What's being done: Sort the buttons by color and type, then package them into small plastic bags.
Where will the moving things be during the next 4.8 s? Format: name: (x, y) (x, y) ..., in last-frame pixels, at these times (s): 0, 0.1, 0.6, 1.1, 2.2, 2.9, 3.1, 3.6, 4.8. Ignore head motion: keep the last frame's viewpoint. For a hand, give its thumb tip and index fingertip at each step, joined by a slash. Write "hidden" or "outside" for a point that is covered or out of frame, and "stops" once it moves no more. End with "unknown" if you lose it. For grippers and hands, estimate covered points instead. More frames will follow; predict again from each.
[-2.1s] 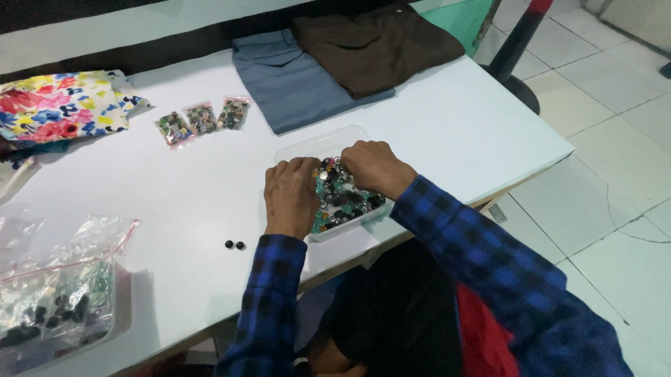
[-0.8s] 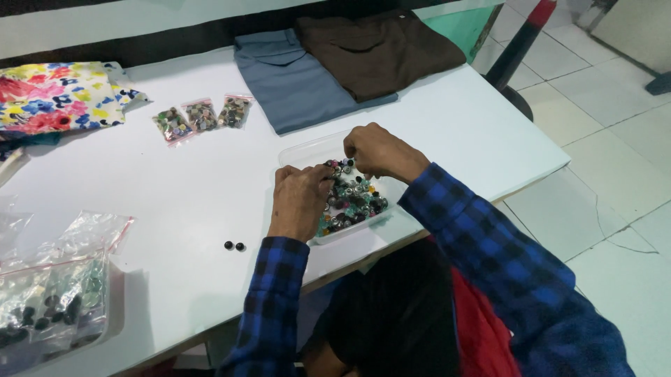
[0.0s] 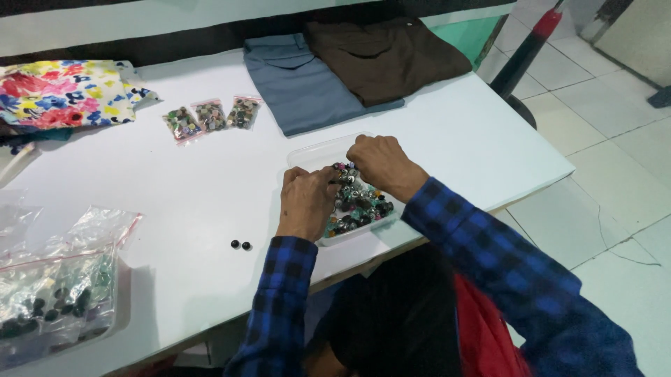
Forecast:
round black button: hidden hidden (345, 167) (327, 181) (261, 246) stops
left hand: (334, 188)/(337, 177) (334, 188)/(337, 178) (334, 185)/(338, 173) (308, 196)/(308, 190) (248, 267)/(240, 250) (248, 264)/(246, 249) (248, 263)/(246, 247) (246, 268)/(243, 252) (240, 267)/(239, 248)
right hand: (366, 161)/(363, 159) (364, 167)/(362, 169) (351, 167)/(348, 164) (331, 199)/(321, 193) (259, 262)/(256, 244) (257, 258)/(254, 240) stops

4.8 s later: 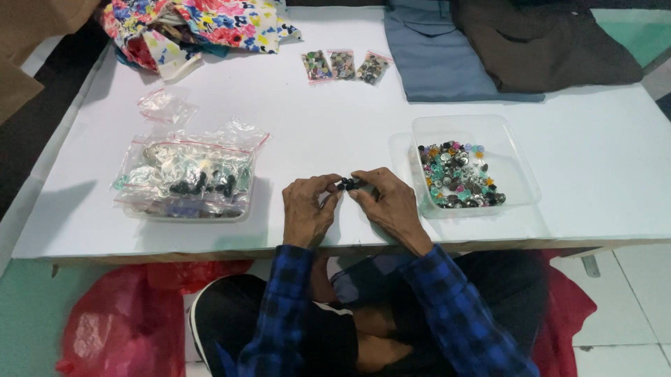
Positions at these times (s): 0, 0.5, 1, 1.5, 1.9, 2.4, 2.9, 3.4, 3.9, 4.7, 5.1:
left hand: (335, 196)/(339, 179) (338, 196)/(340, 177) (339, 194)/(335, 171) (341, 194)/(337, 173) (425, 179)/(433, 167) (440, 154)/(454, 151) (458, 152)/(477, 138) (441, 172)/(452, 153) (436, 173)/(453, 144) (439, 175)/(452, 147) (444, 169)/(466, 152)
right hand: (355, 191)/(355, 173) (358, 190)/(359, 171) (362, 187)/(360, 167) (363, 189)/(361, 167) (460, 162)/(448, 149) (485, 157)/(479, 151) (487, 153)/(478, 158) (487, 168)/(474, 163) (498, 169)/(487, 164) (497, 168)/(493, 166) (489, 168)/(485, 166)

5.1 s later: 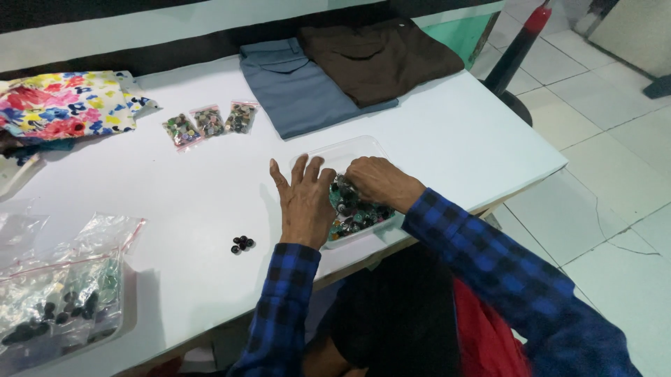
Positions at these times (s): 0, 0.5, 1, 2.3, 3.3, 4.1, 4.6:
round black button: hidden (337, 178) (279, 222) (238, 249) (229, 251) stops
left hand: (319, 200)/(333, 180) (340, 191)/(340, 184) (292, 221)/(287, 214) (249, 265)/(237, 246) (238, 266)/(230, 246) stops
right hand: (362, 185)/(358, 183) (338, 185)/(333, 187) (307, 213)/(300, 194) (253, 259)/(246, 237) (253, 258)/(246, 233) (252, 258)/(244, 239) (250, 259)/(245, 238)

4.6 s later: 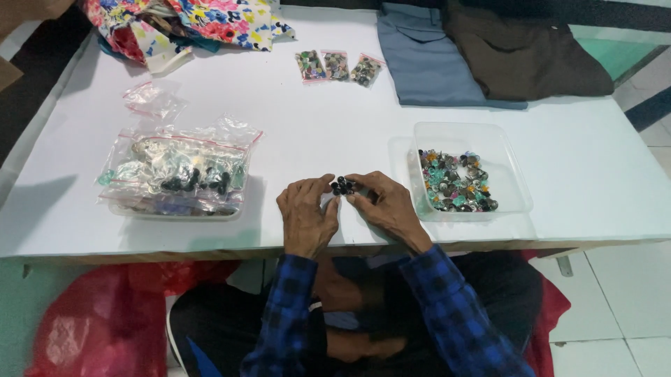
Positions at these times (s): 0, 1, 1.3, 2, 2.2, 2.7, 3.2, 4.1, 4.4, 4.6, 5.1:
round black button: (341, 179) (341, 179) (336, 180) (336, 182) (337, 194) stops
left hand: (335, 200)/(333, 179) (335, 199)/(330, 174) (337, 200)/(331, 175) (339, 201)/(336, 178) (339, 202)/(336, 179) (344, 197)/(338, 176) (459, 197)/(461, 182) (445, 187)/(457, 175) (447, 179)/(456, 167) (452, 177)/(457, 161) (448, 179)/(464, 159)
right hand: (350, 197)/(349, 176) (348, 198)/(347, 178) (351, 200)/(349, 179) (352, 199)/(350, 179) (353, 199)/(352, 180) (360, 195)/(361, 175) (487, 162)/(476, 163) (471, 168)/(467, 168) (476, 162)/(467, 163) (480, 163)/(467, 164) (488, 172)/(476, 169)

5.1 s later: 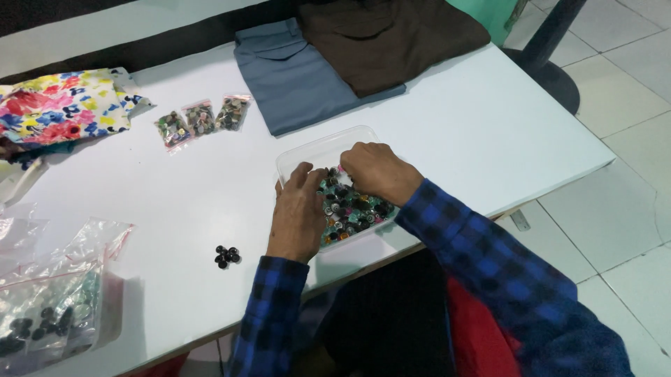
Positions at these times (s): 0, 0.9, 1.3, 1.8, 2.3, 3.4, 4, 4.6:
small clear zip bag: hidden hidden hidden hidden hidden (154, 229) (184, 276) (198, 278)
round black button: hidden (356, 160) (335, 157) (268, 253) (267, 243) stops
left hand: (315, 197)/(325, 172) (326, 196)/(332, 180) (232, 223)/(225, 208) (230, 288)/(216, 265) (203, 289)/(194, 268) (194, 293)/(186, 277) (172, 288)/(168, 281) (197, 278)/(203, 276)
right hand: (359, 173)/(351, 172) (349, 169)/(347, 167) (303, 181)/(301, 172) (240, 280)/(236, 274) (226, 282)/(220, 267) (166, 210)/(167, 210) (210, 274)/(211, 266) (212, 275)/(199, 268)

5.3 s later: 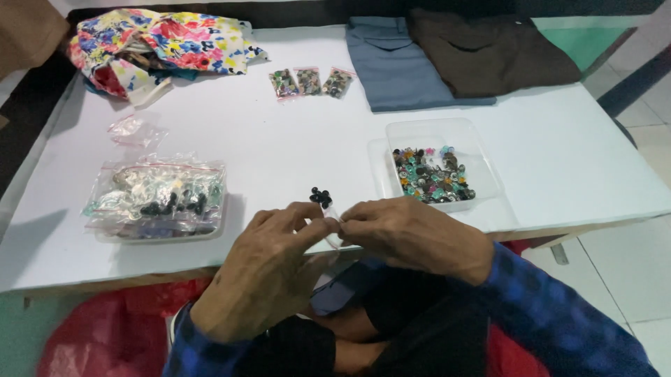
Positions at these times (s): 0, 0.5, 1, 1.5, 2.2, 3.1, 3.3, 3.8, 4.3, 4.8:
small clear zip bag: (332, 226) (333, 257) (293, 241) (287, 217) (293, 209) (284, 206) (284, 206) (277, 207) (275, 206) (284, 213)
round black button: hidden hidden hidden (329, 194) (302, 188) (281, 222) (282, 222) (273, 223) (271, 222) (282, 221)
round black button: hidden hidden hidden hidden hidden (328, 197) (322, 183) (283, 228) (279, 228) (290, 227)
round black button: hidden hidden hidden hidden hidden (307, 196) (307, 196) (307, 196) (317, 196) (276, 198)
left hand: (335, 258)/(341, 231) (314, 278)/(335, 269) (287, 249)/(280, 237) (276, 223)/(277, 198) (290, 210)/(290, 184) (277, 208)/(277, 185) (278, 208)/(279, 184) (272, 207)/(270, 184) (268, 208)/(268, 184) (281, 207)/(278, 183)
right hand: (358, 253)/(343, 240) (353, 275)/(342, 263) (337, 218)/(323, 205) (334, 196)/(325, 187) (305, 195)/(294, 178) (328, 200)/(325, 193) (322, 187)/(318, 177) (306, 183)/(298, 171) (320, 195)/(312, 191) (284, 189)/(269, 183)

